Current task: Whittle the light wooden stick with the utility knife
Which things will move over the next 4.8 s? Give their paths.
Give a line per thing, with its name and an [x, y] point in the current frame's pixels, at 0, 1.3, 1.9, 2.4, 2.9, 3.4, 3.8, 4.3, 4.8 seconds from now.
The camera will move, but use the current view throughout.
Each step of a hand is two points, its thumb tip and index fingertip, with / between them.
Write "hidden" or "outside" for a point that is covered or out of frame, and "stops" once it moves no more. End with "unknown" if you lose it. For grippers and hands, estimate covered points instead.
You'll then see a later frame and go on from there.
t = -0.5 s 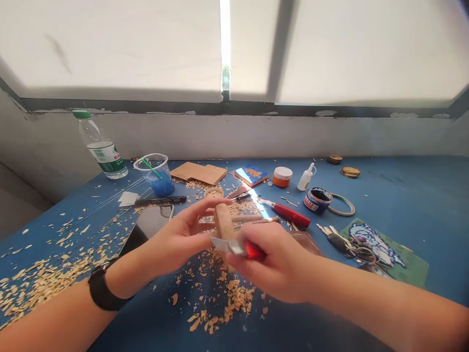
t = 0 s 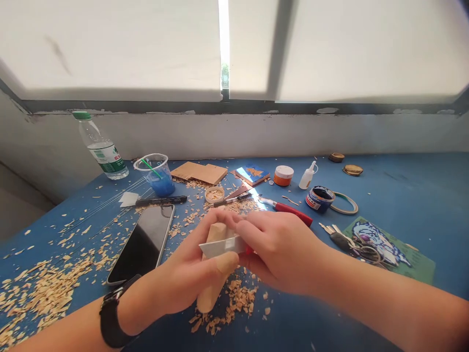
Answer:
light wooden block: [213, 268] [220, 271] [219, 298] [213, 268] [213, 265] [211, 267] [208, 264] [206, 265] [201, 277]
red utility knife with extended blade: [243, 245] [248, 251] [248, 271] [260, 215] [248, 236] [243, 223] [241, 222] [237, 217] [242, 239]
left hand: [237, 251]/[240, 224] [241, 258]/[244, 244] [247, 288]/[248, 268] [236, 236]/[226, 240] [233, 233]/[225, 238] [229, 231]/[223, 238] [225, 226]/[221, 236] [226, 225]/[221, 235] [228, 247]/[226, 240]
right hand: [237, 252]/[228, 228] [240, 259]/[251, 255] [240, 285]/[244, 258] [244, 221]/[255, 223] [248, 251]/[231, 206] [242, 234]/[228, 208] [246, 237]/[229, 207] [241, 224]/[231, 226] [256, 254]/[243, 245]

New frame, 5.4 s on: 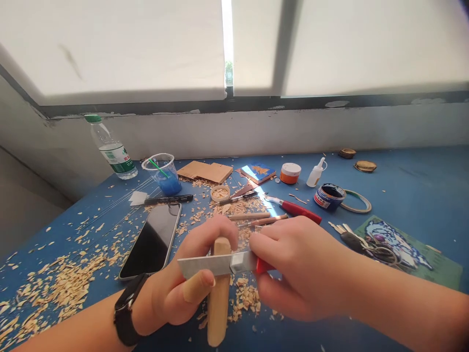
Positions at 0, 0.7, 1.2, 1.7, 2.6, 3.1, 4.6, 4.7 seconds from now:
light wooden block: [219, 291] [219, 293] [220, 294] [221, 288] [225, 285] [223, 288] [220, 285] [219, 280]
red utility knife with extended blade: [256, 262] [255, 250] [254, 269] [255, 247] [255, 252] [256, 270] [256, 264] [256, 257]
right hand: [261, 278]/[267, 274] [236, 278]/[267, 259] [238, 288]/[261, 278] [240, 261]/[266, 256] [244, 263]/[265, 259] [236, 292]/[263, 280] [262, 275]/[271, 279] [264, 268]/[269, 273]

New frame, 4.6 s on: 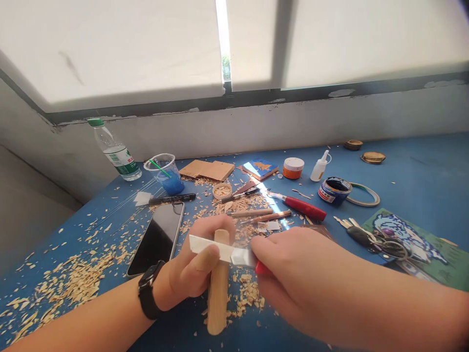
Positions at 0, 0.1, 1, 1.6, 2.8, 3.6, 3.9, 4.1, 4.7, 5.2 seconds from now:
red utility knife with extended blade: [257, 261] [257, 254] [256, 230] [257, 248] [255, 236] [255, 241] [256, 229] [254, 252] [251, 228] [253, 249]
right hand: [263, 272]/[272, 275] [265, 264]/[270, 270] [267, 233]/[267, 234] [264, 236]/[270, 239] [267, 234]/[272, 238] [269, 242]/[274, 244] [272, 231]/[275, 233] [266, 252]/[276, 254] [273, 227]/[268, 233] [265, 248]/[269, 253]

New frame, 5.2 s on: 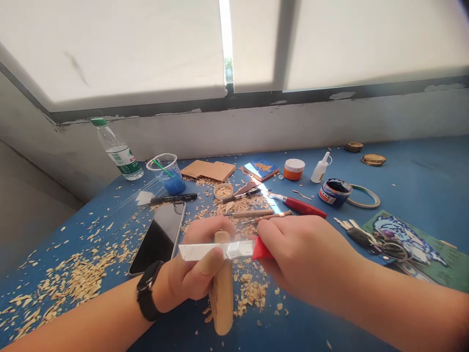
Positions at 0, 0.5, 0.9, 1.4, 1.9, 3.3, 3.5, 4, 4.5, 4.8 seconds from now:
light wooden block: [223, 283] [221, 273] [221, 270] [216, 277] [219, 275] [233, 258] [230, 257] [229, 258] [222, 256] [222, 261]
red utility knife with extended blade: [255, 248] [260, 227] [253, 252] [251, 257] [251, 251] [256, 243] [255, 245] [257, 245] [260, 247] [259, 234]
left hand: [230, 249]/[231, 251] [216, 220]/[232, 234] [236, 255]/[236, 235] [239, 280]/[240, 246] [235, 258]/[231, 248] [221, 239]/[241, 222] [223, 238]/[239, 222] [225, 236]/[237, 226] [222, 234]/[234, 228] [224, 221]/[232, 234]
right hand: [267, 248]/[271, 252] [278, 225]/[279, 234] [268, 253]/[272, 258] [260, 253]/[265, 260] [266, 245]/[265, 252] [265, 245]/[274, 251] [262, 246]/[274, 251] [264, 246]/[276, 253] [267, 251]/[279, 257] [264, 240]/[276, 243]

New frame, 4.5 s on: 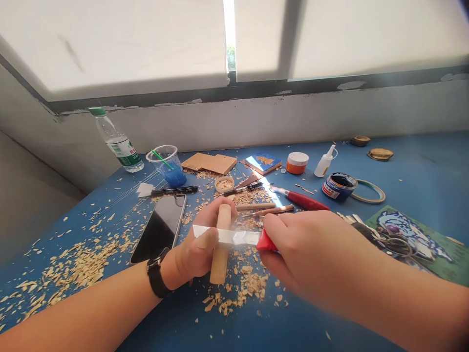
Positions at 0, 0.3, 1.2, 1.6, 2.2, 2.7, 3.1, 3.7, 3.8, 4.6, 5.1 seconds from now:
light wooden block: [221, 247] [222, 252] [222, 240] [222, 243] [214, 243] [219, 235] [219, 240] [220, 241] [220, 243] [228, 243] [231, 235]
red utility knife with extended blade: [260, 240] [260, 227] [256, 235] [255, 226] [251, 248] [249, 236] [251, 241] [254, 242] [255, 240] [260, 245] [258, 244]
left hand: [222, 225]/[234, 220] [224, 213]/[232, 226] [224, 214]/[227, 217] [225, 212]/[228, 223] [215, 237]/[234, 214] [225, 212]/[231, 211] [220, 219]/[232, 214] [227, 235]/[237, 217] [228, 236]/[238, 217] [225, 228]/[238, 210] [223, 214]/[239, 205]
right hand: [268, 244]/[280, 249] [265, 232]/[277, 236] [259, 239]/[271, 243] [258, 232]/[270, 233] [257, 249]/[266, 256] [257, 235]/[265, 245] [256, 246]/[269, 258] [264, 239]/[267, 246] [265, 236]/[266, 242] [266, 253]/[278, 263] [271, 249]/[276, 261]

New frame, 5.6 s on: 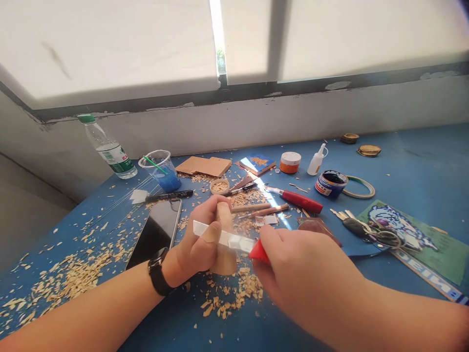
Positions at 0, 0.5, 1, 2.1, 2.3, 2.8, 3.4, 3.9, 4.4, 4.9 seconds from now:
light wooden block: [224, 242] [224, 247] [224, 252] [224, 244] [226, 253] [227, 259] [222, 247] [225, 247] [226, 246] [231, 260]
red utility knife with extended blade: [254, 248] [254, 250] [254, 251] [252, 252] [254, 253] [257, 234] [255, 249] [256, 248] [255, 245] [263, 230]
left hand: [222, 220]/[232, 218] [218, 223]/[228, 221] [223, 230]/[228, 224] [222, 220]/[229, 222] [227, 230]/[231, 226] [234, 225]/[234, 233] [220, 223]/[229, 223] [226, 222]/[232, 225] [224, 220]/[235, 219] [231, 224]/[237, 230]
right hand: [267, 252]/[272, 260] [264, 256]/[271, 264] [267, 252]/[271, 259] [269, 258]/[274, 270] [270, 257]/[274, 268] [266, 230]/[270, 234] [272, 253]/[276, 267] [274, 251]/[276, 258] [277, 256]/[276, 255] [271, 234]/[277, 236]

